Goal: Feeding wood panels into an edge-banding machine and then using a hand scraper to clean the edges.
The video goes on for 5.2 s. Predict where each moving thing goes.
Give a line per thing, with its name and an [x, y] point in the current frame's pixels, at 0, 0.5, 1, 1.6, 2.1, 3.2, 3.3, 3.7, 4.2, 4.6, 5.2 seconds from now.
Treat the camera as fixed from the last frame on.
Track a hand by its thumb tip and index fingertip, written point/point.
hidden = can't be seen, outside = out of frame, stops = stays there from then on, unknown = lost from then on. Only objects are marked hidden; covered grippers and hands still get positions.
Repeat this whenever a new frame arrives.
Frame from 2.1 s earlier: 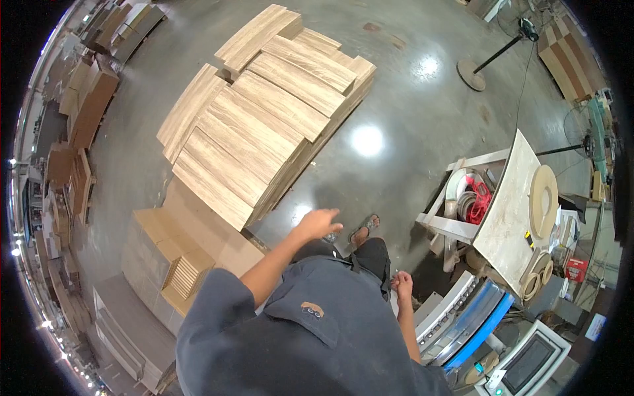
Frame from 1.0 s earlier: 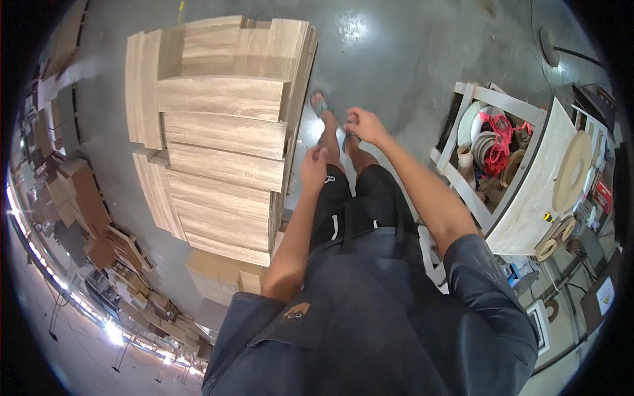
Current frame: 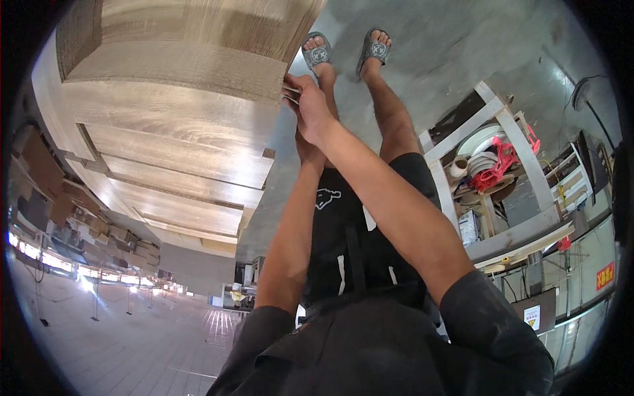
stack of light wood-grain panels: [173, 97] [179, 85] [179, 84] [219, 88] [242, 81] [343, 91] [350, 92] [347, 105] [391, 217] [462, 283] [496, 268]
left hand: [319, 113]/[306, 104] [295, 104]/[283, 99] [296, 96]/[289, 97] [351, 129]/[341, 119] [96, 108]/[91, 93] [170, 36]/[205, 36] [182, 31]/[214, 31] [173, 32]/[210, 33] outside/[307, 52] [602, 276]/[577, 249] [588, 247]/[578, 233]
right hand: [295, 77]/[280, 77] [309, 49]/[295, 32] [309, 69]/[286, 47] [359, 47]/[335, 50] [376, 64]/[343, 68] [452, 101]/[429, 98] [456, 102]/[433, 99] [451, 108]/[425, 101] [456, 219]/[444, 205] [448, 274]/[448, 265] [450, 284]/[454, 269]

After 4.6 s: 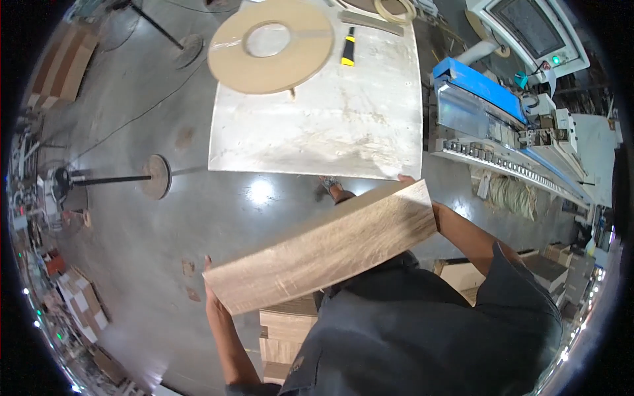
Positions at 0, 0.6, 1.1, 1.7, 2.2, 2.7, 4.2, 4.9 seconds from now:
stack of light wood-grain panels: [325, 247] [331, 166] [357, 148] stops
light wood-grain panel: hidden hidden [454, 87] [587, 141] [576, 141] [574, 129] [542, 160] [569, 173]
light wood-grain panel: hidden hidden hidden [368, 149] [368, 149] [368, 149] [346, 144] [482, 127]
left hand: [206, 260]/[230, 261] [206, 128]/[225, 141] [320, 184]/[332, 123] [434, 149]/[459, 101] [460, 148]/[472, 116] [467, 148]/[475, 129] [336, 193]/[355, 127] [469, 146]/[488, 120]
right hand: [398, 174]/[382, 187] [429, 137]/[404, 150] [419, 162]/[421, 158] [499, 155]/[489, 151] [508, 153]/[495, 147] [511, 159]/[493, 156] [533, 167]/[515, 168] [527, 168]/[510, 163]

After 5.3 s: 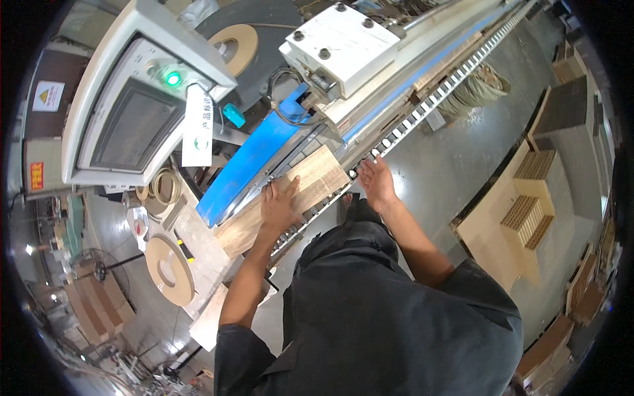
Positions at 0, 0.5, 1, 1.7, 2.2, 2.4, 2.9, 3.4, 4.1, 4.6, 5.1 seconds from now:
light wood-grain panel: [283, 200] [277, 190] [283, 185] [316, 158] [331, 140] [364, 133] [403, 97] [437, 74] [421, 89] hidden hidden
light wood-grain panel: [210, 323] [210, 323] [210, 323] [210, 323] [210, 323] [210, 323] [216, 319] [208, 305] [260, 220] [259, 211] [272, 194]
left hand: [300, 216]/[297, 178] [286, 220]/[268, 200] [283, 224]/[272, 203] [326, 182]/[313, 159] [256, 243]/[235, 233] [233, 285]/[203, 276] [245, 321]/[213, 294] [234, 300]/[201, 272] [301, 203]/[263, 176] [290, 216]/[267, 201] [267, 235]/[256, 218]
right hand: [378, 155]/[364, 159] [339, 162]/[327, 171] [357, 157]/[336, 170] [382, 133]/[368, 146] [362, 140]/[337, 155] [387, 114]/[366, 134] [418, 88]/[404, 105] [428, 85]/[417, 96] [403, 129]/[388, 137] [344, 163]/[331, 180] [349, 166]/[332, 180]

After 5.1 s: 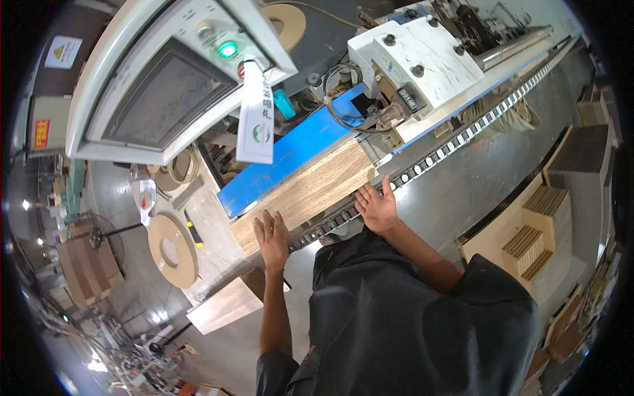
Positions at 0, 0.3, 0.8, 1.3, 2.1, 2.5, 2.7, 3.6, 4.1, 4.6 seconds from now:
light wood-grain panel: [305, 193] [316, 186] [339, 169] [376, 152] [440, 121] [452, 116] [473, 102] [473, 102] hidden hidden
light wood-grain panel: [226, 306] [226, 306] [226, 306] [226, 306] [222, 310] [224, 295] [238, 270] [304, 197] [316, 190] [332, 182]
left hand: [287, 231]/[278, 213] [296, 224]/[290, 206] [332, 204]/[322, 183] [350, 190]/[340, 166] [246, 318]/[221, 287] [244, 301]/[221, 270] [260, 278]/[242, 240] [319, 211]/[304, 190] [296, 227]/[287, 204] [313, 214]/[303, 191]
right hand: [387, 176]/[363, 185] [402, 165]/[374, 175] [439, 137]/[405, 149] [386, 167]/[363, 178] [450, 132]/[424, 137] [448, 141]/[434, 136] [431, 144]/[422, 144] [381, 175]/[372, 179] [374, 173]/[358, 182] [397, 158]/[374, 166]

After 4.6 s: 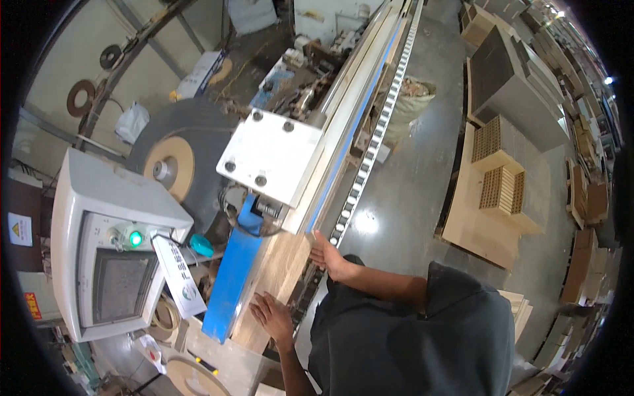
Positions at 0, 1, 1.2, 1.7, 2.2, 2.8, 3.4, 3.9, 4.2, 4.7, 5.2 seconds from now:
light wood-grain panel: [275, 282] [307, 234] [313, 221] [350, 164] [364, 131] [381, 104] hidden hidden hidden hidden hidden
light wood-grain panel: outside outside outside hidden hidden [277, 314] [261, 309] [265, 292] [272, 282] [289, 256] [303, 238]
left hand: [286, 306]/[266, 293] [259, 332]/[234, 325] [273, 383]/[236, 375] [279, 363]/[242, 347] [261, 373]/[227, 358] [297, 298]/[276, 274] [284, 316]/[262, 302] [290, 305]/[270, 290] [302, 279]/[281, 263] [294, 294]/[277, 281] [303, 267]/[287, 253]
right hand: [318, 229]/[309, 242] [316, 231]/[298, 245] [333, 206]/[311, 228] [352, 177]/[328, 191] [349, 186]/[327, 198] [355, 215]/[337, 226] [312, 253]/[302, 269] [331, 237]/[313, 255] [346, 209]/[330, 226] [372, 183]/[351, 190] [338, 229]/[334, 229]

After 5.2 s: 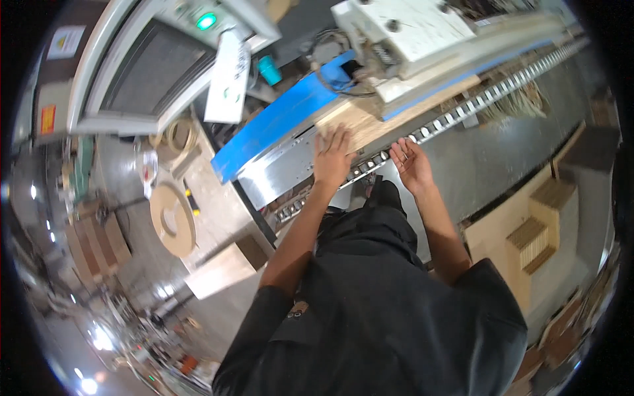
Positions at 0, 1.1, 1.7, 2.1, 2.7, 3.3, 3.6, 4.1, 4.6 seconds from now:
light wood-grain panel: [386, 117] [454, 108] hidden hidden hidden hidden hidden hidden hidden
light wood-grain panel: [220, 272] [225, 270] [255, 225] [291, 179] [296, 161] [301, 156] [302, 155] [306, 156] [323, 151]
left hand: [352, 153]/[348, 130] [242, 238]/[224, 241] [275, 238]/[248, 227] [297, 203]/[281, 184] [306, 183]/[291, 163] [299, 190]/[289, 168] [295, 192]/[286, 169] [299, 194]/[285, 170] [334, 171]/[319, 149]
right hand: [409, 141]/[404, 139] [281, 217]/[283, 214] [313, 182]/[314, 180] [369, 149]/[369, 146] [378, 132]/[380, 140] [372, 148]/[368, 150] [367, 150]/[363, 153] [373, 153]/[366, 158] [420, 125]/[404, 134]

